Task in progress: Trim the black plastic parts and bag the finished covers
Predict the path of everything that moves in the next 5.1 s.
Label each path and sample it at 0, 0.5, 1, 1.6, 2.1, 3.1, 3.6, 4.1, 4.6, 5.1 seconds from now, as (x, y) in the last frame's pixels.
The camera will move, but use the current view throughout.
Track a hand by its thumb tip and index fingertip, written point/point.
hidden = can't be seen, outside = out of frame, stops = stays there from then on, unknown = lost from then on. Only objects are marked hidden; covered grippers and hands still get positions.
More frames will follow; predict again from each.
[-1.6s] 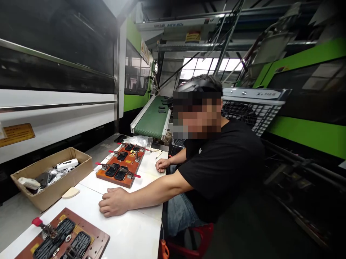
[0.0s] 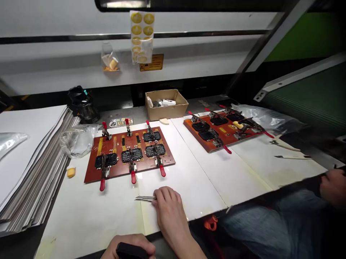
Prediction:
black plastic cover: hidden (114, 234) (112, 232) (117, 231) (116, 233) (111, 234) (120, 238) (117, 230) stops
small trimming knife: (152, 199) (138, 220) (116, 253) (121, 250) (126, 241) (149, 206) (129, 227) (126, 235) (124, 242) (135, 215)

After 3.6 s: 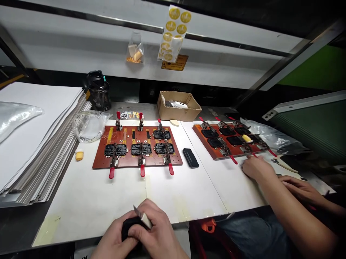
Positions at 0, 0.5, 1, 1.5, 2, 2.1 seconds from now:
black plastic cover: (131, 227) (129, 218) stops
small trimming knife: (144, 217) (138, 224) (133, 231) (148, 207) (132, 231) hidden
left hand: (141, 227)/(144, 214) (135, 216)/(142, 203) (134, 217)/(140, 205) (134, 212)/(139, 204) (132, 218)/(138, 200) (132, 217)/(138, 201)

